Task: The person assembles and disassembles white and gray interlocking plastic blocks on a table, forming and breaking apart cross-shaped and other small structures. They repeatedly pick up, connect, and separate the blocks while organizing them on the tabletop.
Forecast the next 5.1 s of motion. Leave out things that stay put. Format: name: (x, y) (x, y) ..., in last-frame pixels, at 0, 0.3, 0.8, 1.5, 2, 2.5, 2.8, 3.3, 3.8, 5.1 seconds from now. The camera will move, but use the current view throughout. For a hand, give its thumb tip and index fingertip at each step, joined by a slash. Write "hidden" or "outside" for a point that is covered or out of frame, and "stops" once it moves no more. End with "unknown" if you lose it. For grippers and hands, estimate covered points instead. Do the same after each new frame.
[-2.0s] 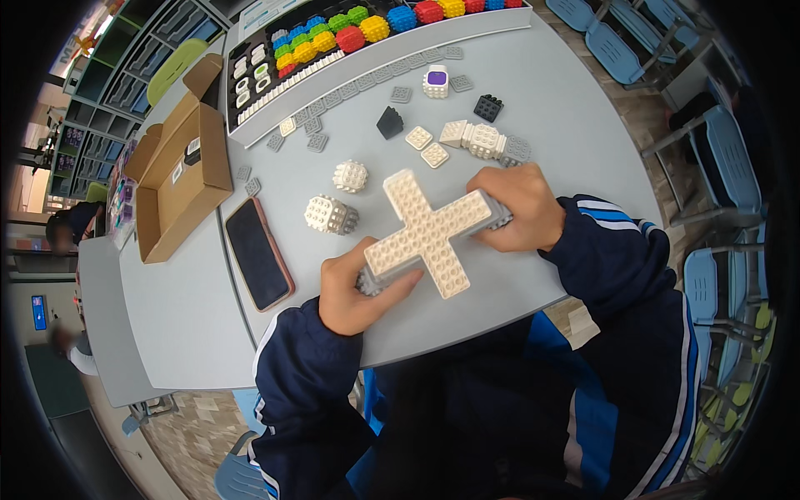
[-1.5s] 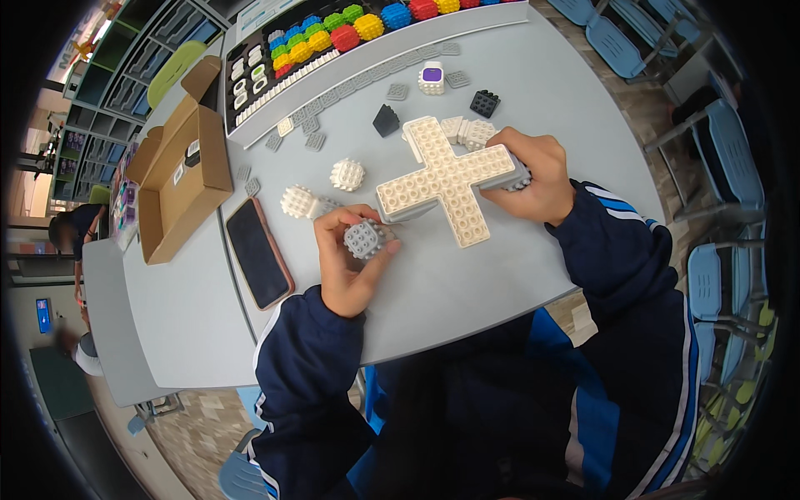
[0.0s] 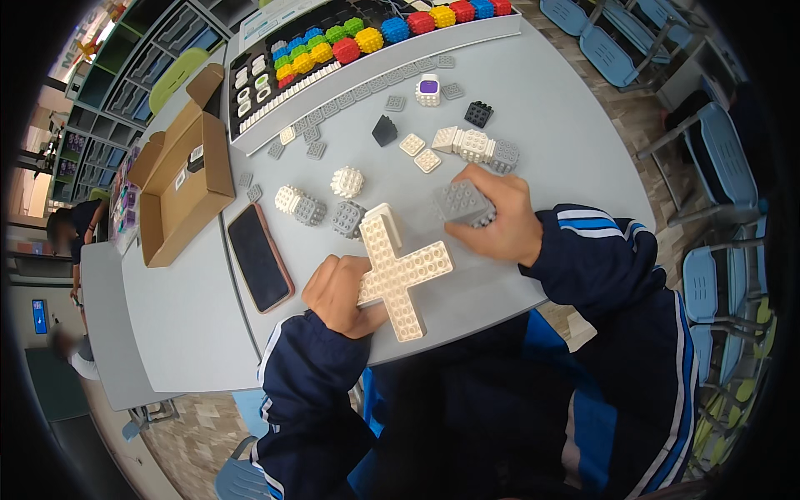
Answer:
white cross-shaped plate: (394, 275) (419, 284) (397, 233) (444, 310) (438, 317) (447, 337) (443, 333) (413, 265) (415, 269) (412, 255)
long gray and white block stack: (464, 203) (449, 181) (453, 176) (473, 156) stops
white studded block: hidden hidden hidden hidden hidden hidden hidden (463, 209) (459, 230) (459, 231)
left hand: (397, 292)/(374, 265) (402, 290)/(397, 264) (377, 246)/(380, 222) (431, 307)/(431, 285) (425, 313)/(426, 285) (428, 324)/(425, 307) (427, 321)/(416, 302) (400, 278)/(390, 260) (418, 280)/(405, 265) (412, 264)/(403, 260)
right hand: (448, 220)/(453, 192) (444, 195)/(446, 160) (441, 199)/(443, 154) (446, 292)/(444, 273) (443, 287)/(442, 281) (444, 305)/(455, 293) (436, 311)/(450, 288) (429, 224)/(432, 230) (434, 263)/(430, 258) (429, 261)/(429, 246)

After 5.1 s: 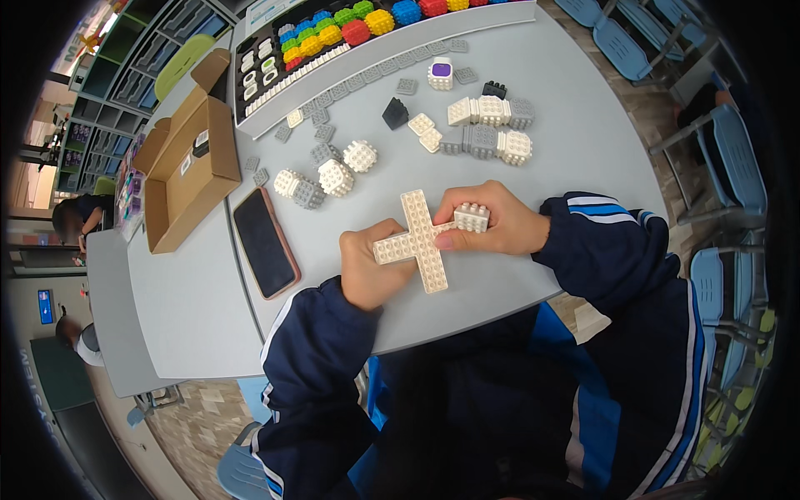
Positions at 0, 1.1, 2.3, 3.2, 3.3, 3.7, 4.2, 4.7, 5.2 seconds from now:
white cross-shaped plate: (422, 241) (433, 178) (428, 189) (418, 210) stops
white studded block: (471, 217) (480, 179) (465, 195) (469, 187) (462, 186) (450, 185) (449, 172) (456, 173) (456, 173)
small gray studded block: hidden (357, 194) (363, 199) (354, 218) (352, 219) (371, 206) (388, 214) (429, 248) (431, 250)
left hand: (422, 250)/(413, 247) (382, 206)/(357, 185) (348, 224)/(363, 189) (371, 210)/(355, 195) (368, 210)/(353, 199) (382, 221)/(349, 196) (397, 232)/(374, 208) (429, 276)/(403, 227) (436, 276)/(428, 244)
right hand: (440, 248)/(440, 233) (450, 199)/(448, 174) (445, 205)/(447, 186) (450, 227)/(447, 179) (447, 225)/(436, 182) (453, 209)/(442, 170) (443, 208)/(427, 166) (444, 265)/(431, 231) (441, 257)/(438, 230)

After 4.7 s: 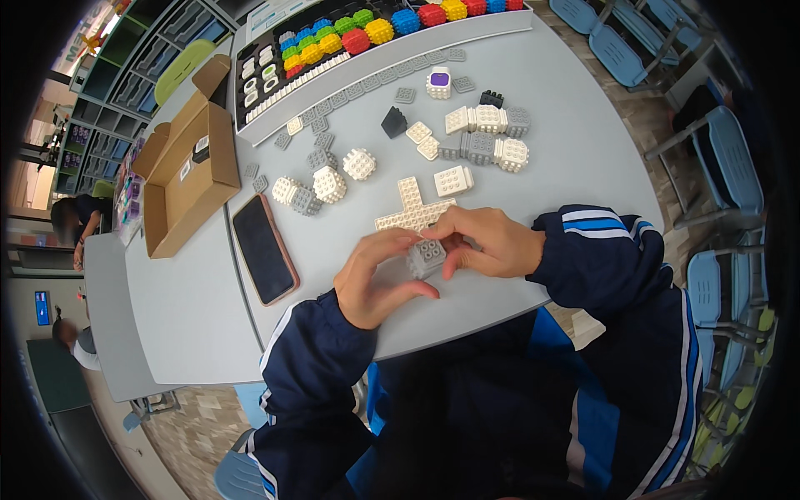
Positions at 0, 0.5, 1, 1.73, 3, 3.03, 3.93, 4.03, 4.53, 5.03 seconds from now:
white cross-shaped plate: (415, 214) (415, 214) (415, 214) (411, 233) (466, 240) (458, 236) (439, 227) (445, 222) (442, 250) (442, 254)
small gray studded block: (426, 256) (428, 258) (421, 255) (362, 206) (369, 205) stops
white studded block: hidden hidden hidden hidden (390, 245) (389, 248) (394, 240) (386, 237) (375, 229) (387, 234)
small gray square plate: hidden hidden (431, 230) (415, 167) stops
left hand: (426, 284)/(401, 235) (433, 284)/(426, 252) (422, 276)/(413, 243) (373, 223)/(355, 197) (388, 265)/(390, 227) (389, 266)/(393, 228) (409, 250)/(394, 224) (400, 247)/(387, 223) (365, 236)/(383, 216) (390, 247)/(396, 221)
right hand: (441, 273)/(428, 239) (438, 265)/(435, 239) (443, 234)/(437, 218) (440, 289)/(418, 262) (473, 327)/(437, 238) (468, 325)/(431, 235) (439, 292)/(405, 218) (438, 282)/(411, 211) (431, 273)/(405, 232) (430, 276)/(391, 217)

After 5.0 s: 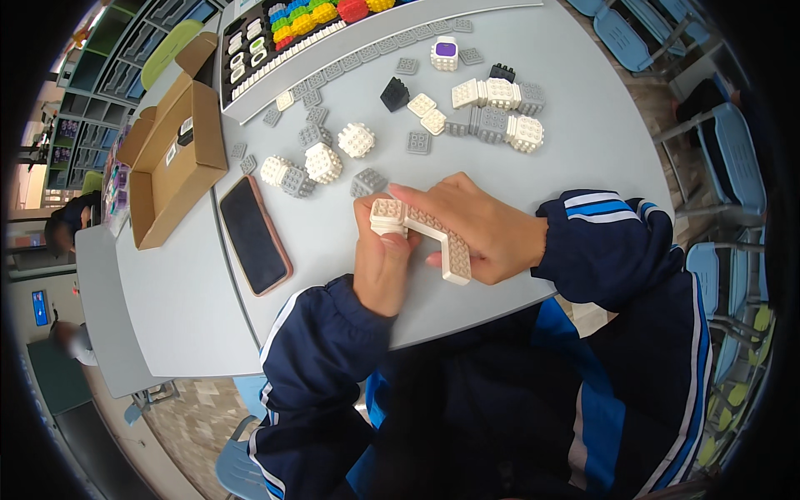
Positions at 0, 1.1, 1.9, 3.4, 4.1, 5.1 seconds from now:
white cross-shaped plate: (451, 240) (462, 246) (463, 247) (458, 256) (463, 222) (456, 170)
white studded block: (389, 216) (400, 225) (403, 226) (398, 223) (423, 241) (342, 196)
left hand: (394, 232)/(397, 201) (424, 242)/(400, 201) (400, 235)/(402, 209) (403, 233)/(416, 204) (404, 240)/(432, 233) (369, 192)/(332, 188)
right hand: (435, 262)/(393, 197) (453, 255)/(394, 203) (466, 279)/(400, 196) (433, 269)/(388, 203) (434, 250)/(414, 204) (447, 176)/(423, 154)

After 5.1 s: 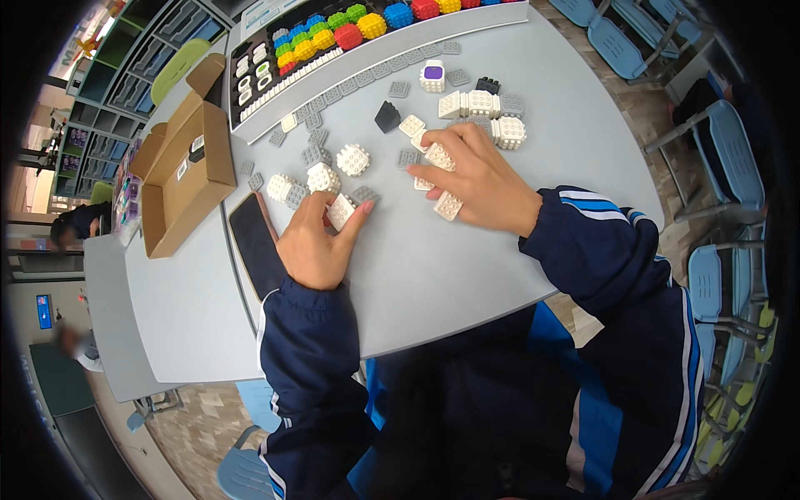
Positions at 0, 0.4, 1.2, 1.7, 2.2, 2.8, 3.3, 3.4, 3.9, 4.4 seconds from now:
white cross-shaped plate: (445, 185) (444, 211) (447, 188) (453, 245) (454, 240) (458, 250) (459, 242) (459, 241) (464, 233) (462, 259)
gray studded cube: (316, 157) (316, 157) (316, 157) (383, 195) (412, 204) (433, 229) (429, 227) (429, 228) (434, 227) (429, 253)
white rounded studded block: (322, 179) (322, 179) (321, 180) (371, 236) (386, 232) (397, 241) (393, 235) (393, 236) (397, 239) (390, 261)
small gray studded block: (364, 197) (364, 197) (396, 183) stops
left hand: (366, 207)/(332, 204) (370, 215)/(339, 193) (341, 192)/(307, 175) (386, 244)/(352, 206) (390, 241)/(383, 200) (379, 249)/(402, 215) (383, 250)/(399, 213) (385, 252)/(400, 214) (397, 259)/(401, 213) (401, 270)/(397, 240)
right hand: (438, 191)/(414, 171) (427, 228)/(398, 193) (430, 204)/(404, 176) (433, 260)/(408, 196) (438, 255)/(400, 177) (454, 264)/(417, 210) (457, 255)/(414, 207) (456, 256)/(414, 207) (458, 252)/(412, 206) (453, 282)/(412, 241)

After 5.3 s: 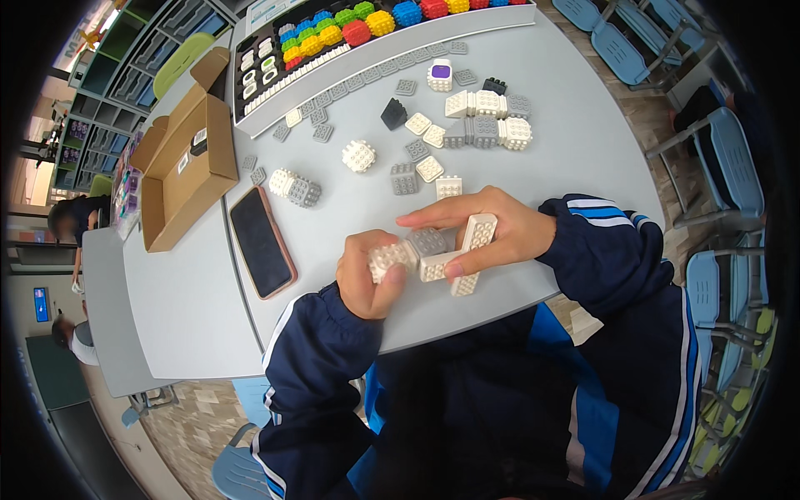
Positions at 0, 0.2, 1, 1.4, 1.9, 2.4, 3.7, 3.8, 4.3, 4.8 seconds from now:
white cross-shaped plate: (468, 256) (467, 257) (469, 260) (471, 265) (468, 264) (473, 256) (454, 224) (455, 224) (455, 242) (457, 252)
gray studded cube: (429, 241) (427, 244) (435, 246) (436, 256) (434, 247) (427, 248) (438, 196) (438, 196) (425, 197) (425, 197)
white rounded studded block: (391, 260) (385, 255) (390, 254) (394, 260) (390, 257) (388, 260) (378, 225) (378, 225) (374, 226) (383, 237)
left hand: (396, 261)/(381, 236) (389, 255)/(376, 231) (386, 248)/(388, 233) (386, 249)/(395, 239) (382, 248)/(387, 233) (355, 238)/(383, 233) (375, 210)/(385, 209) (374, 210)/(384, 210) (363, 206)/(380, 210) (390, 228)/(385, 214)
right hand: (453, 276)/(406, 231) (450, 278)/(408, 236) (455, 277)/(421, 244) (457, 278)/(423, 249) (452, 277)/(422, 249) (459, 268)/(430, 244) (439, 220)/(421, 190) (438, 220)/(422, 189) (436, 239)/(409, 195) (438, 255)/(408, 214)

